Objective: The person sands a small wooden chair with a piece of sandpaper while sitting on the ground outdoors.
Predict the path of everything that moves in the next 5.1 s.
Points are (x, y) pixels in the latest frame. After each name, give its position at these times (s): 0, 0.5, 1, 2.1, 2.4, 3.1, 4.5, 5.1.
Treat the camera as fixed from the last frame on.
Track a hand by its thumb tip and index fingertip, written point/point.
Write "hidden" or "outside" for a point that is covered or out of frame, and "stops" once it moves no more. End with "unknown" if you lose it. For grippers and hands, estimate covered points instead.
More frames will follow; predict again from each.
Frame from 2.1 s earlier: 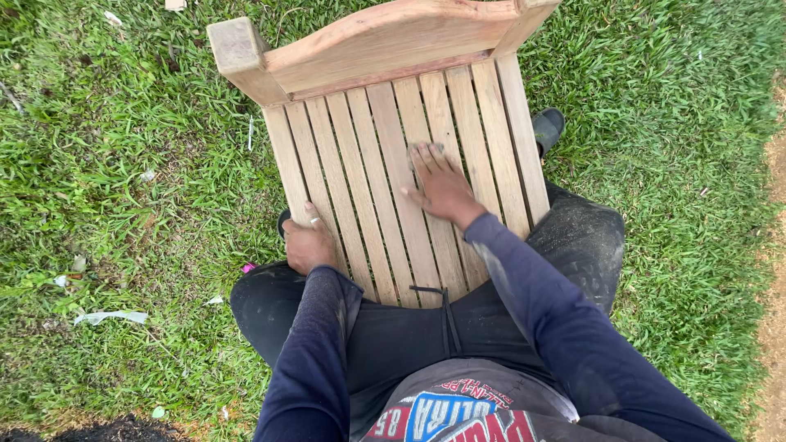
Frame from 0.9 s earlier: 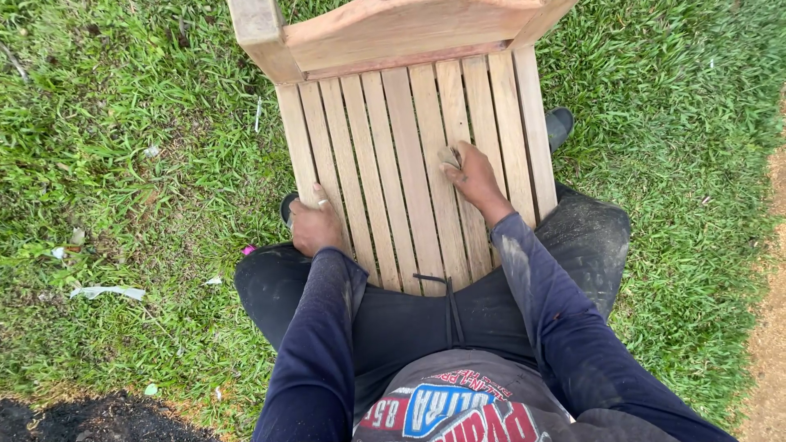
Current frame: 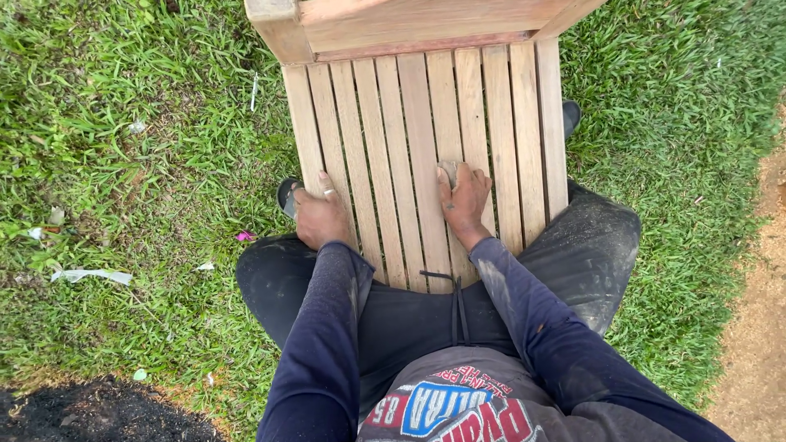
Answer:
small piece of sandpaper: (448, 171) (449, 149) (446, 171) (434, 72) (435, 87) (430, 62) (435, 91) (434, 83)
right hand: (440, 174)/(453, 176) (438, 147)/(449, 155) (438, 171)/(446, 172) (430, 72)/(438, 62) (430, 93)/(438, 82) (426, 74)/(433, 59) (429, 93)/(436, 93) (429, 87)/(434, 90)

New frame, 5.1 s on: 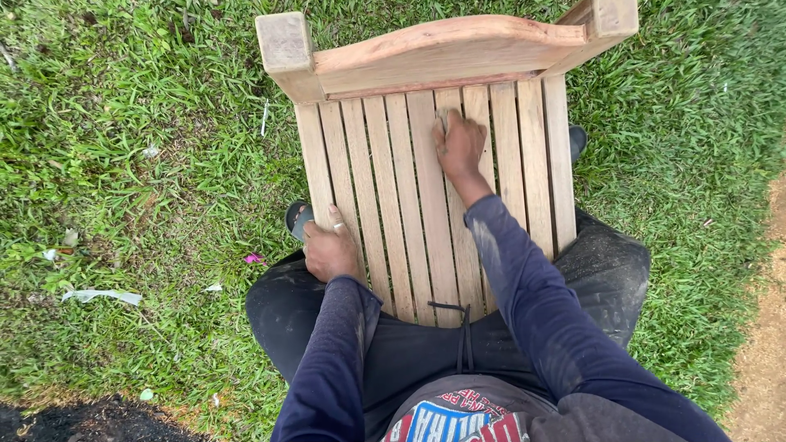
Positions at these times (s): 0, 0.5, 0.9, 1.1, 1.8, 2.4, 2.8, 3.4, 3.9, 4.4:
small piece of sandpaper: (442, 119) (442, 129) (443, 128) (442, 125) (457, 180) (459, 210) (458, 212) (454, 203) (466, 211) (471, 204)
right hand: (438, 123)/(443, 126) (438, 133)/(444, 136) (437, 134)/(443, 134) (438, 131)/(442, 130) (457, 185)/(460, 176) (455, 233)/(461, 200) (448, 232)/(458, 199) (451, 222)/(453, 194) (479, 198)/(474, 198) (474, 200)/(473, 194)

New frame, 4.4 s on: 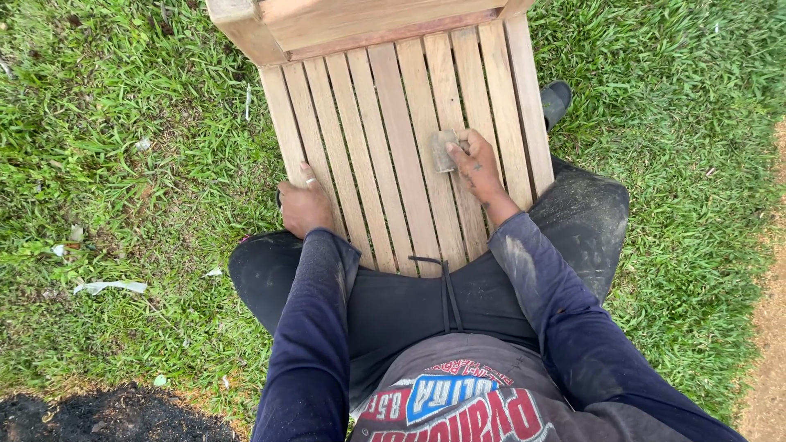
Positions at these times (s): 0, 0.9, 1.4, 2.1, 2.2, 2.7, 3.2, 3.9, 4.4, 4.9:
small piece of sandpaper: (446, 150) (446, 177) (434, 157) (428, 134) (424, 120) (431, 162) (409, 58) (407, 62) (405, 58) (408, 72)
right hand: (448, 145)/(447, 139) (438, 202)/(435, 169) (426, 180)/(424, 149) (409, 165)/(420, 125) (405, 151)/(415, 111) (417, 196)/(425, 155) (388, 94)/(400, 52) (389, 88)/(400, 55) (394, 81)/(398, 52) (397, 90)/(403, 67)

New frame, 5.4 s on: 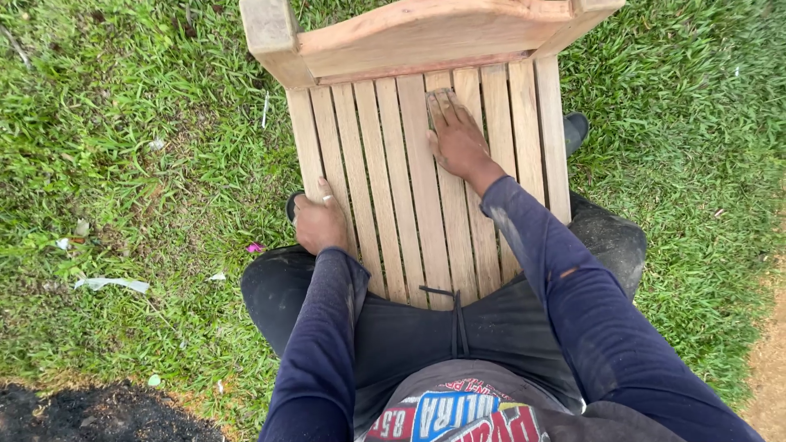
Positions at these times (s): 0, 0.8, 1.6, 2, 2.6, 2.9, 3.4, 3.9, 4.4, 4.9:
small piece of sandpaper: (440, 104) (443, 106) (440, 96) (438, 93) (439, 100) (438, 97) (439, 87) (438, 98) stops
right hand: (428, 132)/(435, 97) (446, 141)/(437, 110) (441, 116)/(436, 95) (440, 110)/(435, 85) (444, 115)/(433, 88) stops

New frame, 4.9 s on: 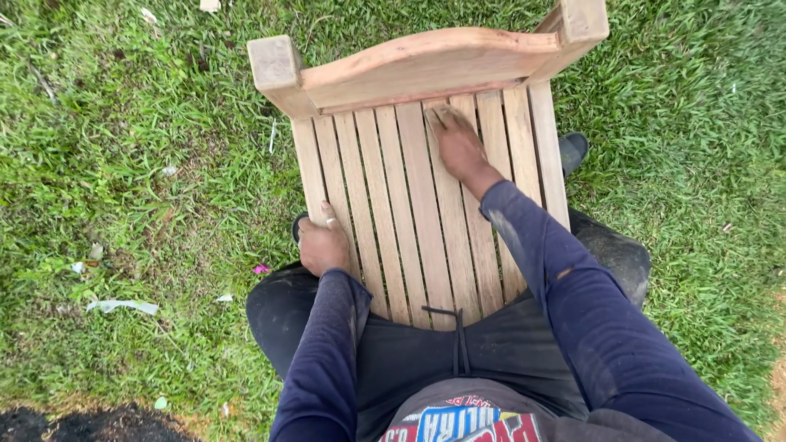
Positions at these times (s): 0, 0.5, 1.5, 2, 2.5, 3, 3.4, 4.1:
small piece of sandpaper: (437, 117) (436, 107) (437, 107) (441, 120) (439, 109) (439, 109) (439, 109) (449, 159)
right hand: (445, 133)/(432, 112) (446, 137)/(432, 112) (444, 127)/(432, 102) (443, 129)/(436, 108) (445, 131)/(433, 108) (443, 129)/(433, 107) (441, 129)/(434, 112) (453, 182)/(442, 159)

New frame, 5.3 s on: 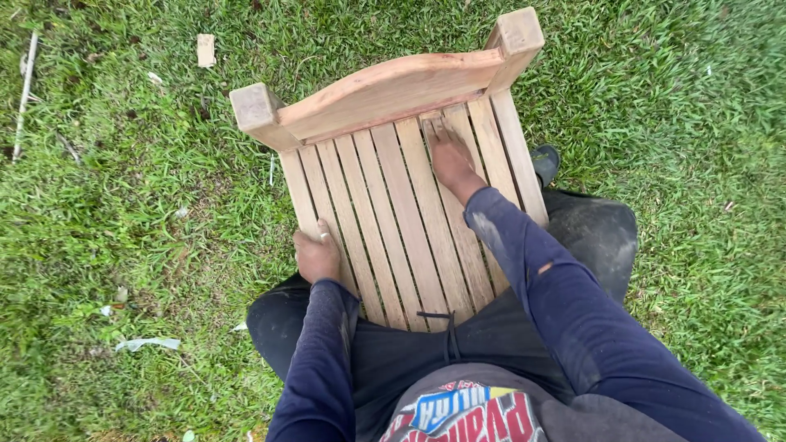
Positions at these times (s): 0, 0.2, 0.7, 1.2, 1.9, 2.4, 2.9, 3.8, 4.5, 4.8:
small piece of sandpaper: (435, 129) (438, 155) (444, 187) (446, 191) (447, 188) (440, 175) (446, 194) (432, 133) (428, 115) (433, 128)
left hand: (321, 221)/(301, 234) (328, 236)/(311, 250) (358, 347)/(328, 327) (358, 398)/(334, 377) (356, 397)/(336, 375) stops
right hand: (438, 147)/(429, 126) (443, 176)/(431, 149) (451, 206)/(439, 179) (453, 211)/(438, 183) (456, 205)/(440, 177) (446, 193)/(433, 167) (456, 215)/(440, 186) (436, 151)/(424, 126) (430, 135)/(424, 125) (435, 146)/(426, 122)

